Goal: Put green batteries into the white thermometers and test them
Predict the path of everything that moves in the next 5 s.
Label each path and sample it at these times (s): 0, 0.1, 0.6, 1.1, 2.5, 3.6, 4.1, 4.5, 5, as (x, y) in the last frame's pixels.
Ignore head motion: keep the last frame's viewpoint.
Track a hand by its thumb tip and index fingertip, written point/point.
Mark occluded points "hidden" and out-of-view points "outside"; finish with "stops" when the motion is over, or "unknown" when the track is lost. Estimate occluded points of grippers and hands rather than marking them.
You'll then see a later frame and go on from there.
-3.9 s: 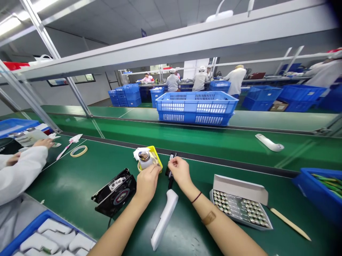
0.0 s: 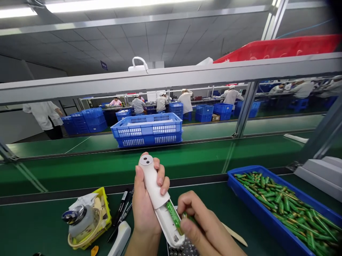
white thermometer: (120, 240) (120, 240) (120, 240) (120, 240) (120, 240) (120, 240) (120, 240) (128, 236) (116, 224)
white thermometer: (159, 199) (165, 196) (183, 194) (187, 185) hidden (121, 184) stops
green battery: (174, 215) (176, 213) (185, 211) hidden hidden hidden hidden hidden hidden
green battery: (184, 215) (189, 207) (197, 204) (175, 189) hidden hidden hidden hidden hidden
left hand: (140, 165)/(149, 156) (142, 164)/(150, 156) (150, 165)/(157, 160) (145, 163)/(153, 158) unknown
right hand: (179, 209)/(176, 219) (187, 204)/(180, 213) (192, 205)/(193, 202) (186, 208)/(175, 188) (199, 211)/(187, 196) (200, 247)/(185, 236) (205, 246)/(192, 235) (224, 218)/(209, 201) (237, 222)/(237, 227)

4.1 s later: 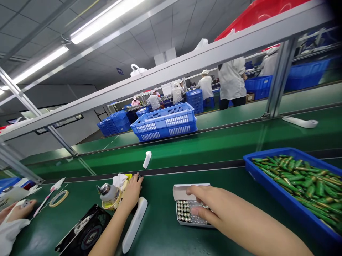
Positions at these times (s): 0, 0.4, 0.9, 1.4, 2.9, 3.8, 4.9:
white thermometer: (135, 224) (146, 203) (140, 196) stops
wooden-handled blade tool: (241, 212) (241, 212) (241, 212) (234, 197) (215, 205) (219, 206) (224, 208)
left hand: (138, 187)/(142, 179) (140, 205)/(148, 192) unknown
right hand: (194, 206)/(187, 200) (212, 188)/(204, 177) (244, 200)/(245, 205) (234, 197)/(237, 201) (207, 199)/(211, 212) (208, 200)/(215, 216) (210, 201)/(218, 217)

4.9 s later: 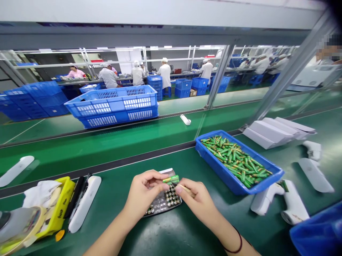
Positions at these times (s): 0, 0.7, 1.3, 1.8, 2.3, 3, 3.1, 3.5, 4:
wooden-handled blade tool: (186, 189) (184, 190) (183, 190) (183, 190) (188, 187) (195, 175) (216, 169) (231, 160) (191, 174)
wrapped pair of green batteries: (171, 180) (170, 179) (170, 179) (170, 179) (171, 180) (183, 181) (201, 166) hidden hidden
left hand: (169, 185)/(168, 177) (167, 183)/(168, 177) (167, 182)/(167, 176) (169, 185)/(167, 179) (171, 188)/(171, 185) (164, 180)/(168, 179) (162, 180)/(165, 176) (162, 185)/(165, 186) (166, 187)/(168, 190)
right hand: (175, 186)/(181, 198) (174, 186)/(180, 199) (174, 188)/(180, 200) (174, 187)/(177, 198) (180, 180)/(182, 191) (183, 176)/(193, 177) (202, 165)/(212, 170) (221, 157)/(226, 165) (198, 171)/(196, 166)

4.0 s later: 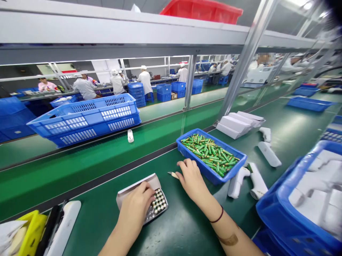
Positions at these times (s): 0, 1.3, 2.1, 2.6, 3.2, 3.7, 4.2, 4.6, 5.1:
white thermometer: (130, 136) (114, 140) (94, 140) (27, 225) hidden hidden hidden hidden hidden
green battery: hidden hidden hidden (133, 187) (102, 206) (104, 201) hidden hidden hidden
green battery: hidden hidden hidden (152, 212) (118, 210) (143, 189) (119, 178) hidden hidden
left hand: (151, 194)/(154, 196) (118, 143)/(117, 140) (101, 141)/(94, 137) (42, 162)/(51, 140) (30, 170)/(29, 143) (59, 163)/(57, 142) (58, 163)/(56, 143) (98, 163)/(110, 142) (76, 154)/(107, 143)
right hand: (180, 171)/(178, 167) (200, 146)/(197, 145) (202, 143)/(201, 140) (156, 208)/(143, 206) (85, 221)/(116, 209) (140, 165)/(139, 177) (124, 187)/(109, 169) (121, 173)/(129, 172) (115, 180)/(120, 175)

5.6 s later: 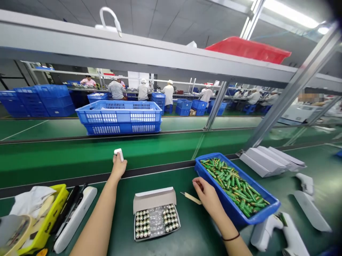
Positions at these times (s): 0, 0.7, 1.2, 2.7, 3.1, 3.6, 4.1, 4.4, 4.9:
white thermometer: (119, 165) (98, 166) stops
wooden-handled blade tool: (192, 198) (193, 187) (186, 197) (227, 182) (226, 178) (201, 193) (189, 203) (185, 203) (182, 211)
wrapped pair of green batteries: hidden hidden (167, 200) (214, 176) hidden hidden hidden hidden hidden
wrapped pair of green batteries: hidden hidden hidden hidden hidden hidden (167, 217) (168, 202) (174, 199)
right hand: (193, 179)/(192, 182) (192, 187)/(195, 190) (183, 198)/(183, 203) (212, 176)/(220, 183) (217, 176)/(217, 176) (192, 191)/(198, 201) (180, 204)/(185, 213) (178, 203)/(181, 216) (173, 211)/(178, 226)

